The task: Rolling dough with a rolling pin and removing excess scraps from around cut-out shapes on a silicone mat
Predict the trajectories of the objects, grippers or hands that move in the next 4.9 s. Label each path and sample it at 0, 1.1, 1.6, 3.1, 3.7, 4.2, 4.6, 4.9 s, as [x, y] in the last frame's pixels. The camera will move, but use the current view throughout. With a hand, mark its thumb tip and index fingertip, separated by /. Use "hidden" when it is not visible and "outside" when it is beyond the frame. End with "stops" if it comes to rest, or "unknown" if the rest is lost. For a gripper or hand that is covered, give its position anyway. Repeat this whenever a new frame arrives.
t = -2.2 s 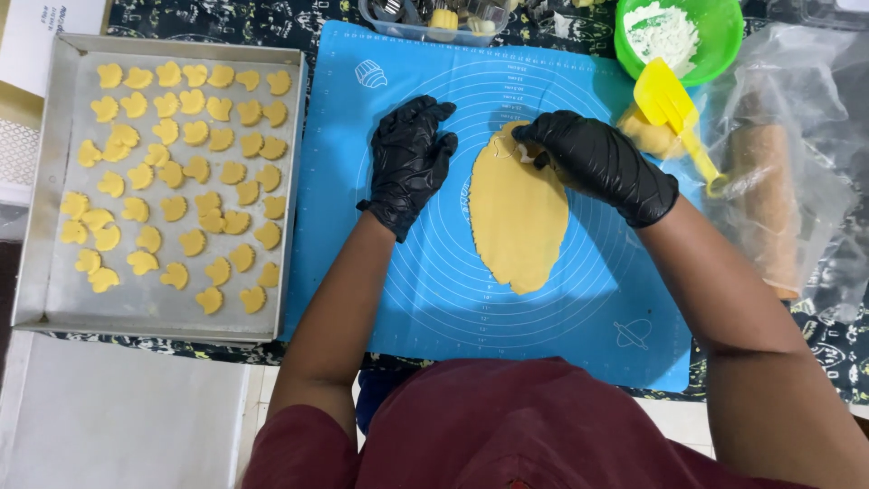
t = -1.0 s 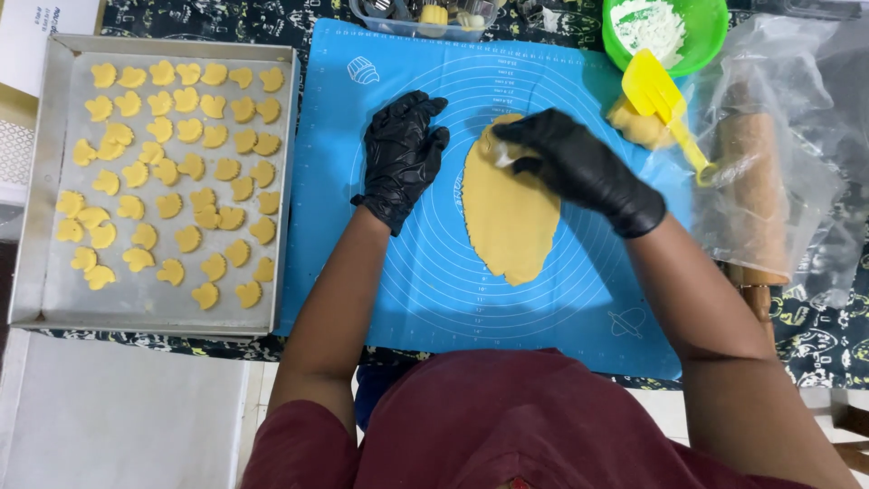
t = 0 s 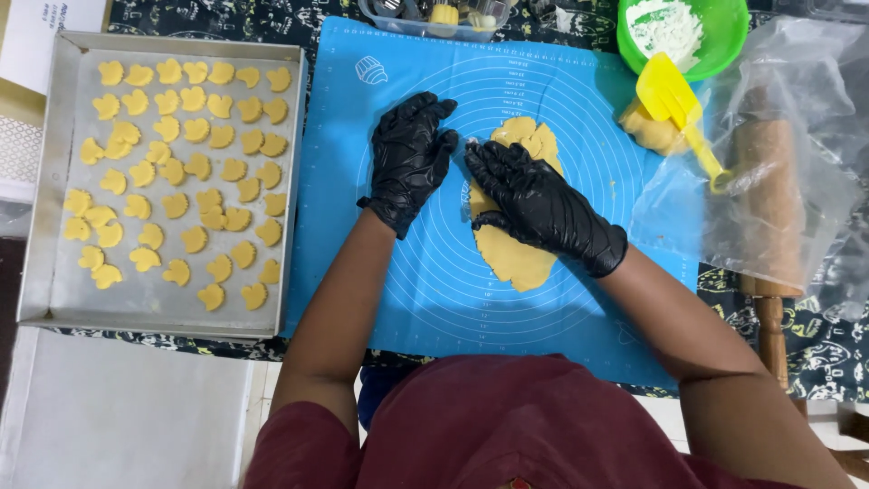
small white cookie cutter: [477, 149] [489, 163] [514, 167] [549, 166] [541, 172] [548, 164] [526, 183] [484, 196]
right hand: [476, 222]/[466, 160] [484, 174]/[481, 138] [509, 182]/[508, 139] [544, 186]/[542, 143] [532, 188]/[535, 149] [541, 178]/[544, 140] [526, 196]/[526, 154] [483, 214]/[472, 171]

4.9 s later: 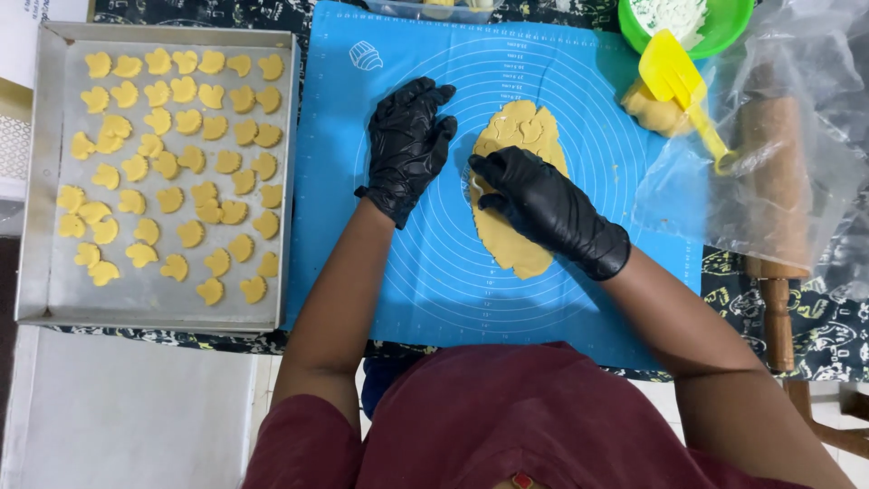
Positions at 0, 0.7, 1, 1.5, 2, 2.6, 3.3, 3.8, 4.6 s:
small white cookie cutter: [483, 183] [484, 184] [483, 184] [527, 171] [513, 188] [511, 188] [544, 194] [538, 196] [570, 208]
right hand: [483, 201]/[471, 158] [481, 197]/[470, 160] [482, 200]/[472, 161] [524, 189]/[520, 139] [511, 201]/[500, 164] [510, 200]/[500, 161] [544, 212]/[538, 169] [534, 211]/[532, 171] [566, 229]/[570, 175]

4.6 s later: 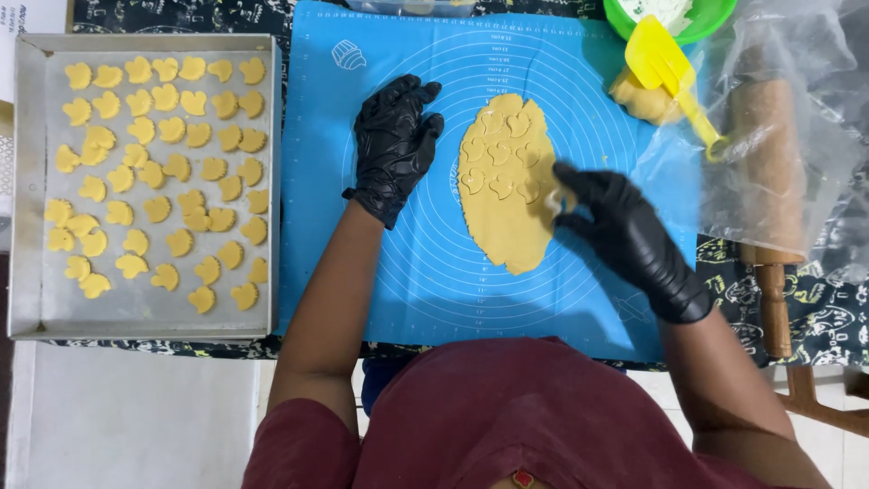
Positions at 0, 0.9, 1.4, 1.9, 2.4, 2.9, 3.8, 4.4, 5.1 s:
small white cookie cutter: [561, 201] [541, 196] [531, 198] [538, 221] [522, 215] [510, 218] [519, 208] [482, 212] [482, 213]
right hand: [557, 223]/[559, 168] [517, 285]/[533, 208] [528, 265]/[531, 204] [536, 238]/[534, 191] [522, 234]/[521, 183] [511, 235]/[501, 190] [514, 228]/[511, 180] [479, 227]/[467, 190] [479, 217]/[469, 183]

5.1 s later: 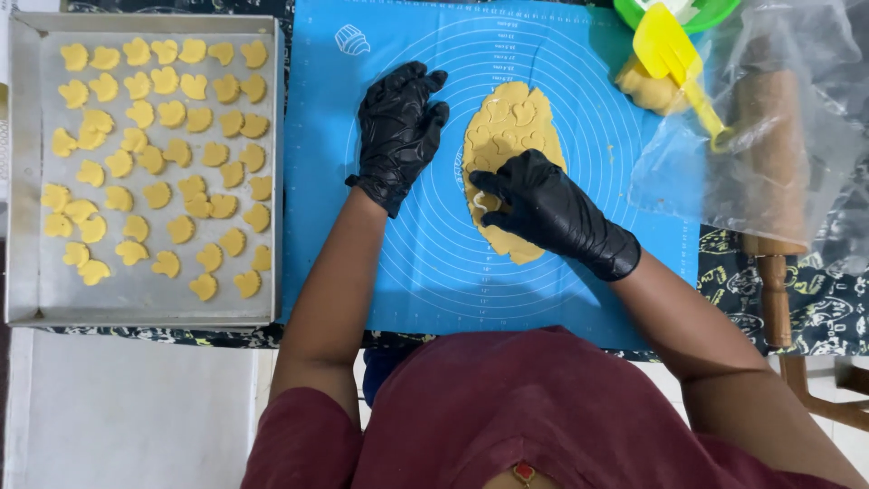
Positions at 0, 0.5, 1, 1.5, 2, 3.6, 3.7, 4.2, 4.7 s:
small white cookie cutter: [485, 201] [502, 228] [499, 230] [504, 225] [531, 241] [625, 147] stops
yellow plastic spatula: [678, 67] [678, 67] [678, 67] [678, 67] [678, 67] [678, 67] [679, 66] [695, 56] [681, 73]
clear plastic sheet: [762, 122] [762, 122] [762, 122] [762, 122] [762, 122] [762, 122] [762, 122] [806, 120] [850, 89]
right hand: [482, 205]/[473, 170] [506, 235]/[489, 194] [499, 224]/[483, 209] [504, 240]/[494, 199] [528, 254]/[514, 215] [693, 102]/[699, 72] [692, 103]/[707, 73] [700, 118]/[715, 117] [866, 115]/[864, 88]

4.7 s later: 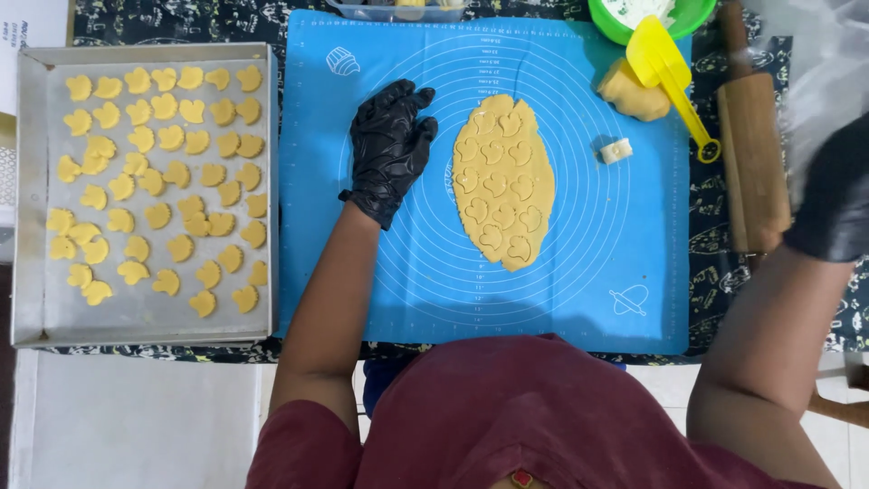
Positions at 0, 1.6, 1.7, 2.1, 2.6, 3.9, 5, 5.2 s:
yellow plastic spatula: [669, 79] [669, 79] [669, 79] [661, 90] [570, 106] [548, 117] [531, 122] [531, 122]
clear plastic sheet: [828, 95] [832, 85] [826, 130] stops
small cut-out dough cookie: hidden hidden hidden hidden hidden hidden [472, 118] [439, 109]
ragged dough scrap: hidden hidden hidden hidden hidden [499, 118] [491, 101] [499, 99]
left hand: [430, 118]/[430, 90] [426, 123]/[429, 96] [429, 124]/[430, 97] [426, 123]/[426, 98] [410, 108]/[414, 82] [427, 130]/[424, 103] [462, 108]/[449, 89] [437, 108]/[417, 82]
right hand: [852, 117]/[848, 91] [821, 103]/[836, 92] [741, 89]/[734, 82] [680, 123]/[685, 107] [592, 137]/[585, 124] [561, 132]/[560, 117] [550, 146]/[550, 138] [547, 145]/[549, 135]

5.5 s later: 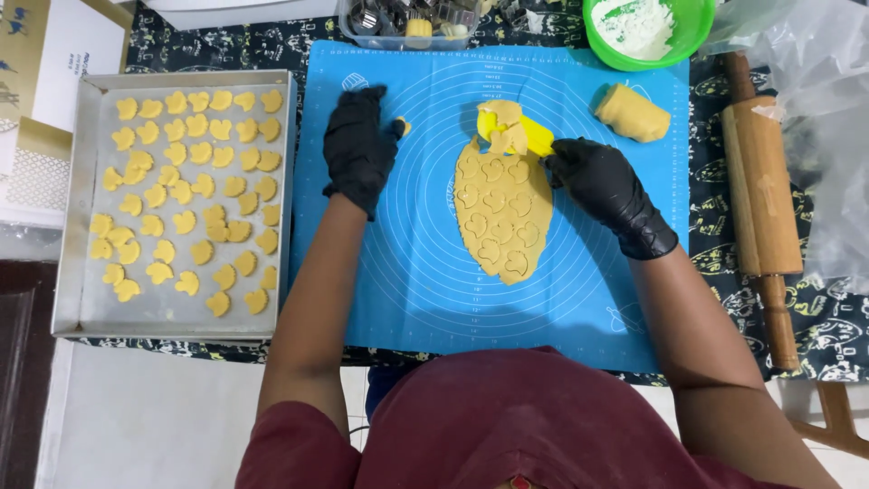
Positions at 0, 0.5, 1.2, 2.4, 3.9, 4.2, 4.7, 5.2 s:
yellow plastic spatula: [535, 137] [532, 132] [578, 107] [656, 64] [603, 76] [602, 77] [553, 111] [560, 118]
small cut-out dough cookie: [501, 141] [497, 136] [381, 145] [378, 145] [171, 305] stops
ragged dough scrap: [504, 115] [502, 103] [555, 80] [550, 106] [550, 106] [550, 106] hidden hidden
left hand: [409, 113]/[384, 92] [478, 130]/[479, 120] [378, 134]/[363, 116] [354, 129]/[349, 143] [85, 338]/[67, 313] [107, 328]/[92, 294] [345, 167]/[331, 134] [396, 121]/[388, 100]
right hand: [545, 157]/[549, 145] [535, 158]/[547, 142] [586, 138]/[596, 122] [659, 103]/[669, 82] [620, 114]/[617, 100] [614, 119]/[615, 107] [573, 141]/[577, 133] [570, 154]/[582, 138]

